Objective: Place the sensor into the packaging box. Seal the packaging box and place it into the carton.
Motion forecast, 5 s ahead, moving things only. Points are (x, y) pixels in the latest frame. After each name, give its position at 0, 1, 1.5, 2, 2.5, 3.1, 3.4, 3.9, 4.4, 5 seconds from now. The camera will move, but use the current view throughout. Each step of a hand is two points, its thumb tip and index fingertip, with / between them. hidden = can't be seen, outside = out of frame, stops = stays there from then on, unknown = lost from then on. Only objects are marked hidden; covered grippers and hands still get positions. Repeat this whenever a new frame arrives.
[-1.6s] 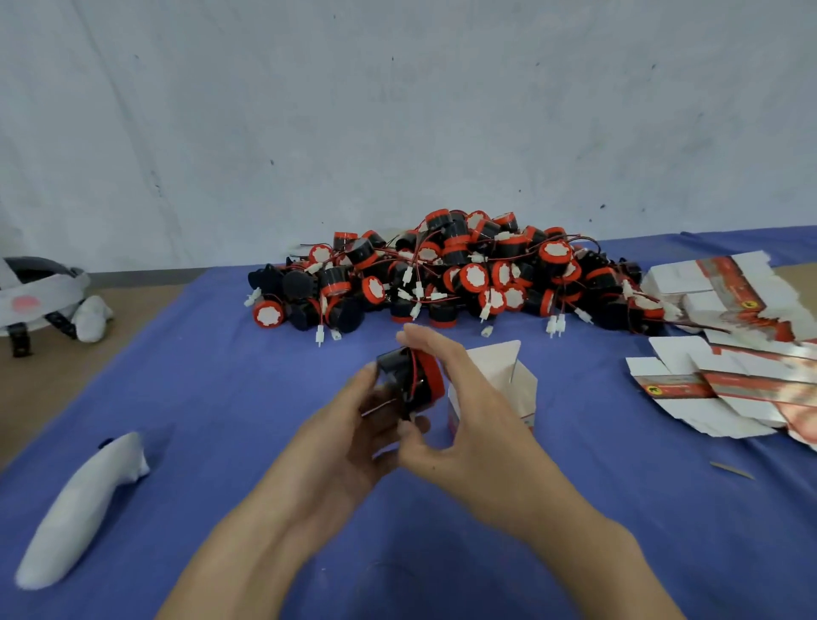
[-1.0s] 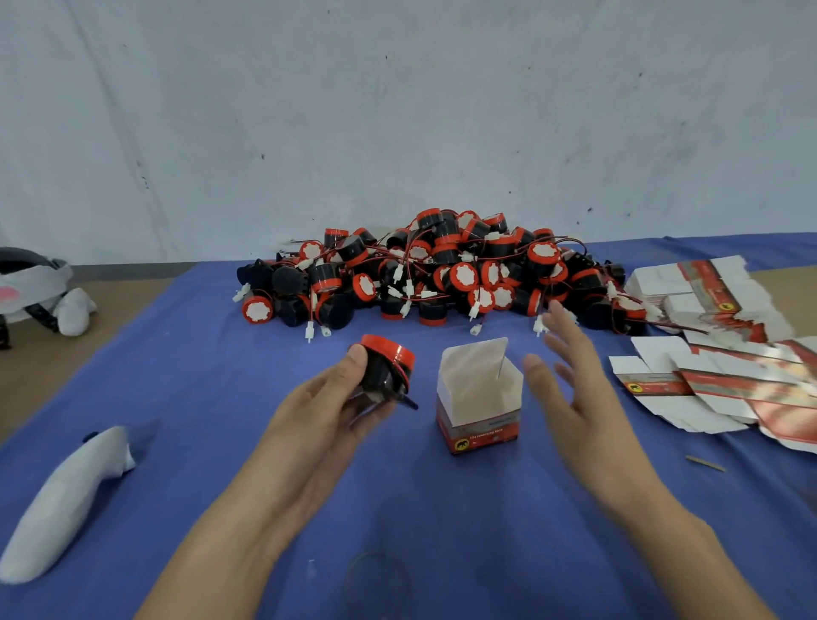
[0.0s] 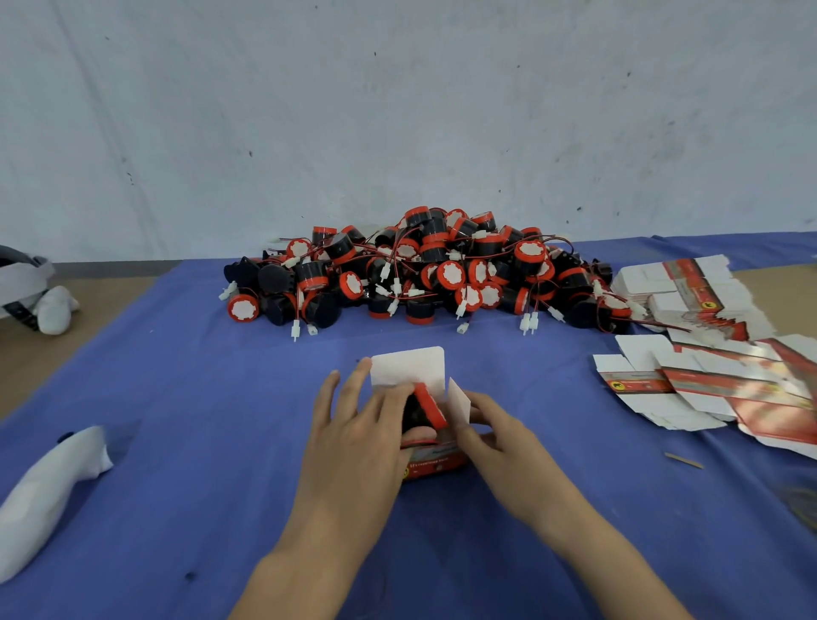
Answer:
red and black round sensor: (423, 410) (410, 427) (405, 431) (406, 433) (407, 433) (405, 436) (400, 450) (400, 450) (400, 450) hidden
red and white packaging box: (431, 437) (418, 435) (418, 437) (417, 439) (418, 440) (417, 442) (412, 443) (407, 451) (410, 455) (409, 460)
left hand: (419, 446)/(398, 402) (375, 419)/(359, 433) (375, 380)/(394, 385) (384, 408)/(385, 390) (386, 416)/(376, 417) (376, 397)/(405, 384) (374, 394)/(387, 384) (399, 405)/(402, 387) (380, 421)/(400, 407) (401, 492)/(406, 439)
right hand: (454, 410)/(438, 398) (426, 418)/(425, 405) (431, 421)/(425, 411) (434, 424)/(420, 410) (439, 427)/(420, 411) (437, 420)/(423, 407) (459, 393)/(416, 411) (446, 406)/(418, 398) (424, 427)/(419, 406) (429, 464)/(410, 427)

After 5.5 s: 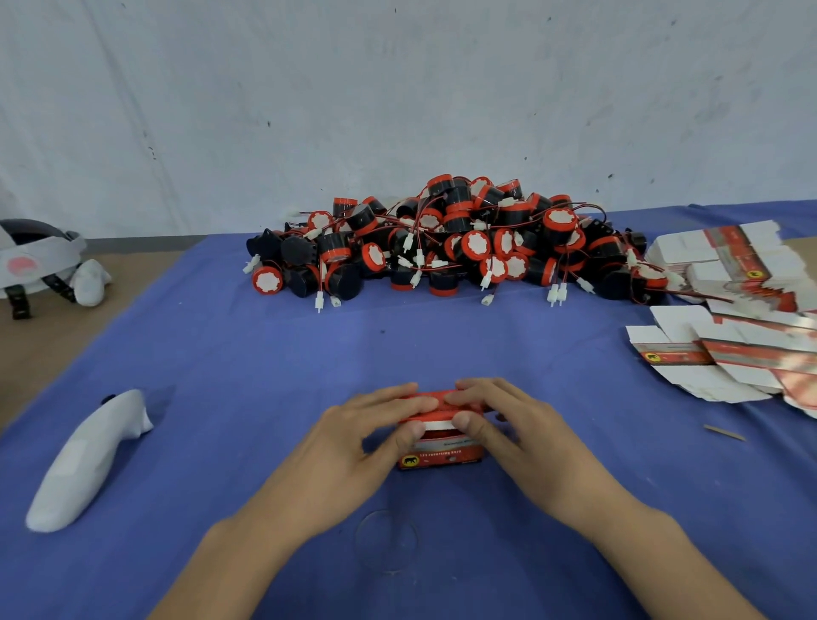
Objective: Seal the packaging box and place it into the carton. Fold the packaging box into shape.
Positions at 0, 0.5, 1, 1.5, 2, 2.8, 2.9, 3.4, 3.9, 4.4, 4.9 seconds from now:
red and white packaging box: (439, 431) (440, 431) (439, 430) (442, 430) (441, 429) (432, 387) (435, 387) (512, 416) hidden hidden hidden
left hand: (421, 425)/(440, 392) (421, 452)/(433, 405) (416, 449)/(429, 418) (421, 451)/(445, 421) (419, 452)/(444, 432) (414, 351)/(423, 363) (414, 349)/(425, 364) (466, 371)/(505, 398) unknown
right hand: (462, 413)/(441, 396) (455, 448)/(436, 418) (464, 448)/(437, 409) (462, 445)/(462, 430) (465, 448)/(467, 444) (439, 354)/(432, 372) (448, 351)/(439, 377) (545, 376)/(523, 418) unknown

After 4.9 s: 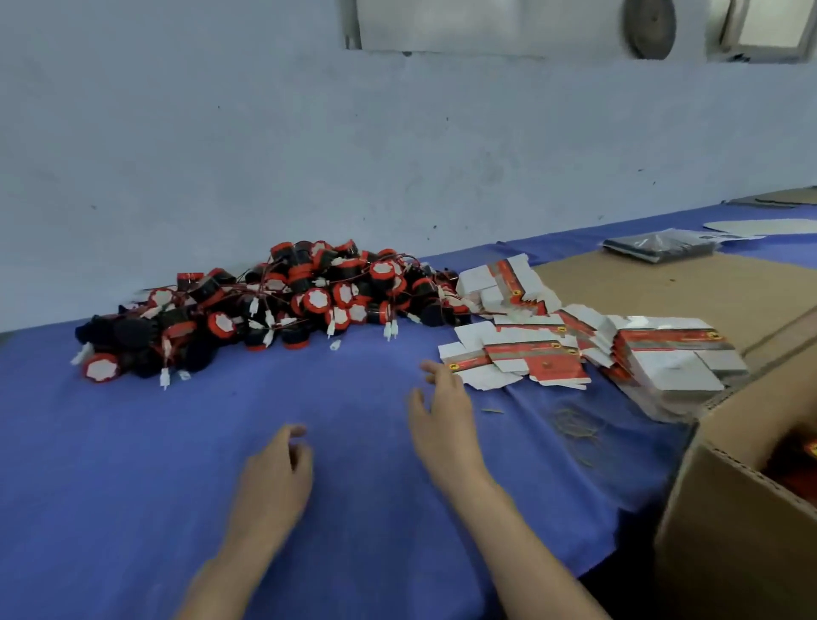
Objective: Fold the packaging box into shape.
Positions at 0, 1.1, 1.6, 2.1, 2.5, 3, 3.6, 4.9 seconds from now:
red and white packaging box: (483, 359) (431, 347) (311, 422) (291, 437) (277, 448) (275, 430) (268, 398) (288, 431)
left hand: (296, 438)/(308, 427) (294, 411)/(306, 407) (286, 408)/(297, 390) (284, 429)/(297, 395) (200, 393)/(244, 365) (193, 381)/(247, 360) (251, 392)/(233, 375) (257, 393)/(266, 365)
right hand: (417, 387)/(419, 361) (479, 319)/(468, 354) (343, 375)/(349, 343) (265, 400)/(277, 372) (275, 403)/(266, 377) (245, 424)/(271, 360) (235, 454)/(266, 364) (271, 409)/(265, 378)

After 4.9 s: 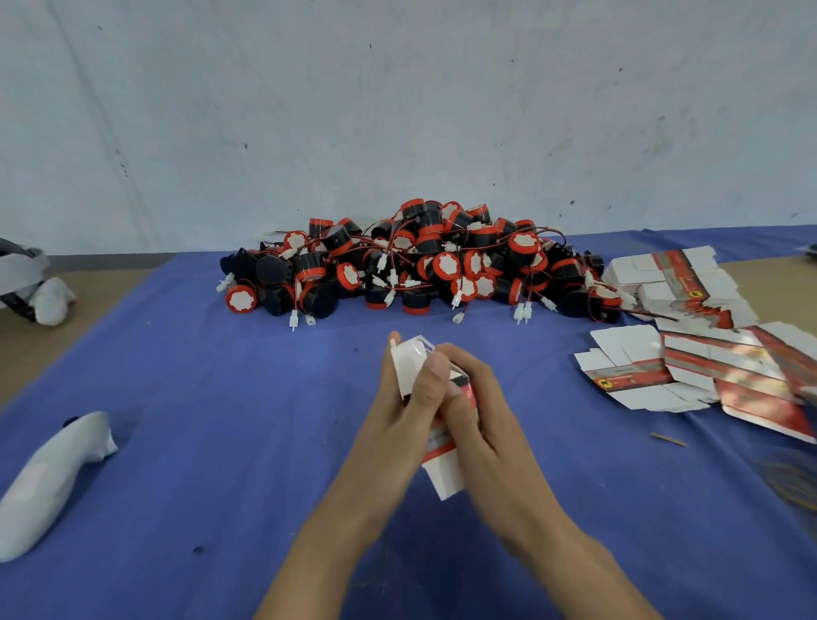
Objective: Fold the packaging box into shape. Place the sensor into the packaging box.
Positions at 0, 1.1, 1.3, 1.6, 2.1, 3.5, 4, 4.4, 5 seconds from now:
red and white packaging box: (434, 409) (446, 418) (470, 406) (462, 409) (455, 405) (444, 383) stops
left hand: (437, 365)/(420, 330) (435, 381)/(446, 380) (418, 340)/(453, 335) (457, 381)/(452, 352) (439, 384)/(451, 355) (488, 376)/(497, 347) (533, 298)/(537, 301) (532, 293)/(537, 312) (648, 181)/(665, 183)
right hand: (447, 387)/(430, 347) (446, 411)/(432, 376) (477, 399)/(465, 371) (458, 418)/(457, 348) (433, 421)/(459, 329) (557, 388)/(557, 356) (566, 352)/(563, 331) (611, 343)/(602, 320) (610, 286)/(592, 281)

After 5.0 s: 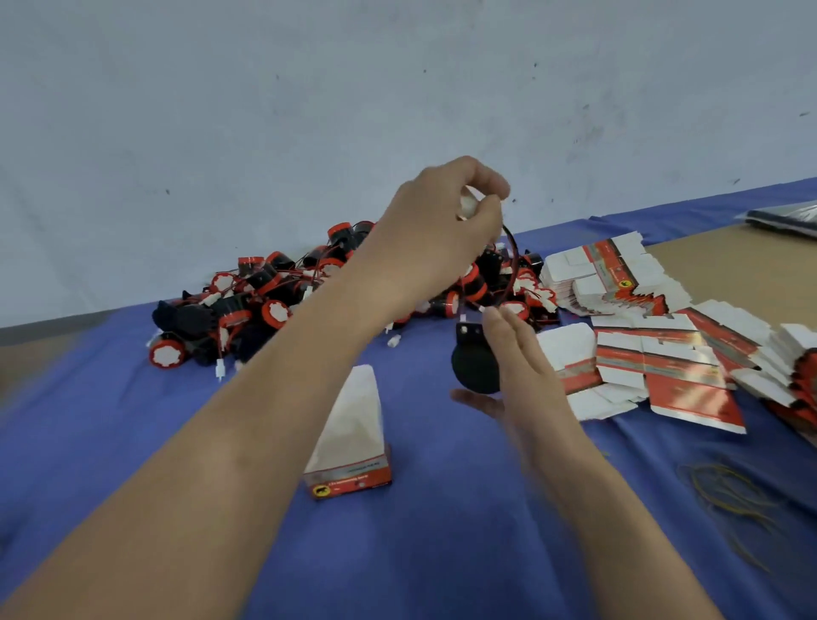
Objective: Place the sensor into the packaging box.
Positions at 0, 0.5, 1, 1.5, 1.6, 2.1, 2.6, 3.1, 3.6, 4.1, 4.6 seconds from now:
red and white packaging box: (350, 447) (350, 447) (350, 447) (350, 447) (350, 447) (350, 447) (350, 447) (306, 481) stops
red and black round sensor: (480, 360) (397, 401) (315, 459) (236, 516) (245, 508) (286, 506) (221, 476) (244, 484) (269, 486) (251, 497) (266, 495)
left hand: (492, 193)/(511, 193) (300, 348)/(319, 334) (319, 481)/(329, 486) (270, 475)/(263, 442) (267, 461)/(261, 430) (308, 483)/(290, 414) (253, 441)/(248, 393) (264, 443)/(268, 395) (293, 445)/(289, 415) (248, 424)/(240, 417) (271, 482)/(287, 463)
right hand: (487, 305)/(485, 297) (471, 339)/(427, 339) (378, 400)/(344, 401) (291, 454)/(283, 438) (322, 426)/(293, 431) (374, 403)/(316, 437) (391, 413)/(398, 368) (326, 459)/(315, 415) (320, 459)/(305, 440) (317, 459)/(310, 450) (318, 461)/(314, 447)

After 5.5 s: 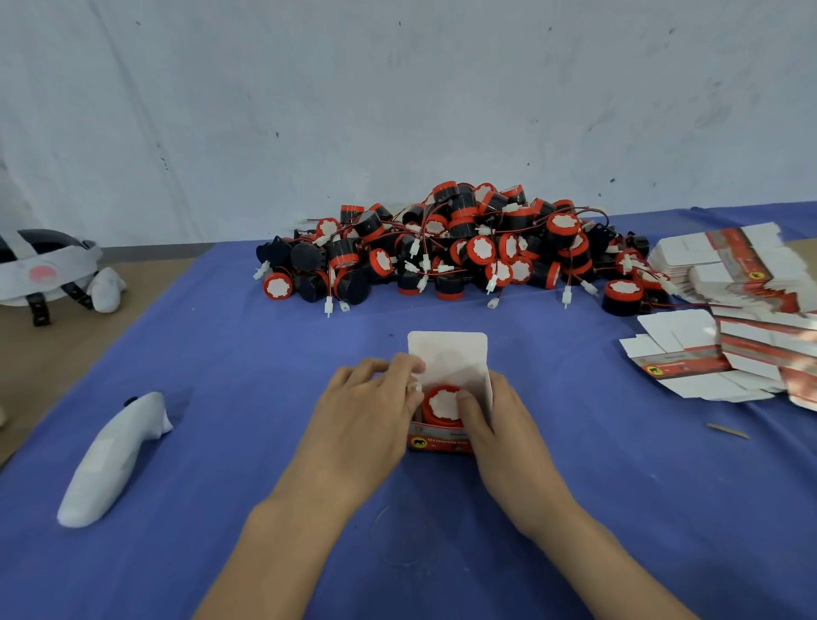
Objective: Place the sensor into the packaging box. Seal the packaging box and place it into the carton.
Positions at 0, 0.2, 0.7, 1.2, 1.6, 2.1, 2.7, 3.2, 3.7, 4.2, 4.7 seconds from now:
red and white packaging box: (447, 413) (447, 414) (445, 411) (444, 413) (448, 414) (447, 426) stops
left hand: (415, 392)/(422, 377) (414, 387)/(414, 393) (400, 387)/(409, 389) (407, 369)/(431, 368) (401, 374)/(407, 360) (408, 397)/(430, 393) (440, 441)/(447, 403) (431, 419)/(442, 394) (433, 425)/(447, 397) (426, 446)/(442, 405) (425, 445)/(444, 416)
right hand: (463, 391)/(454, 382) (465, 393)/(452, 386) (460, 395)/(452, 380) (459, 394)/(449, 382) (486, 370)/(461, 356) (490, 392)/(457, 391) (465, 430)/(444, 409) (470, 406)/(447, 402) (465, 419)/(444, 405) (467, 438)/(442, 414) (471, 444)/(442, 428)

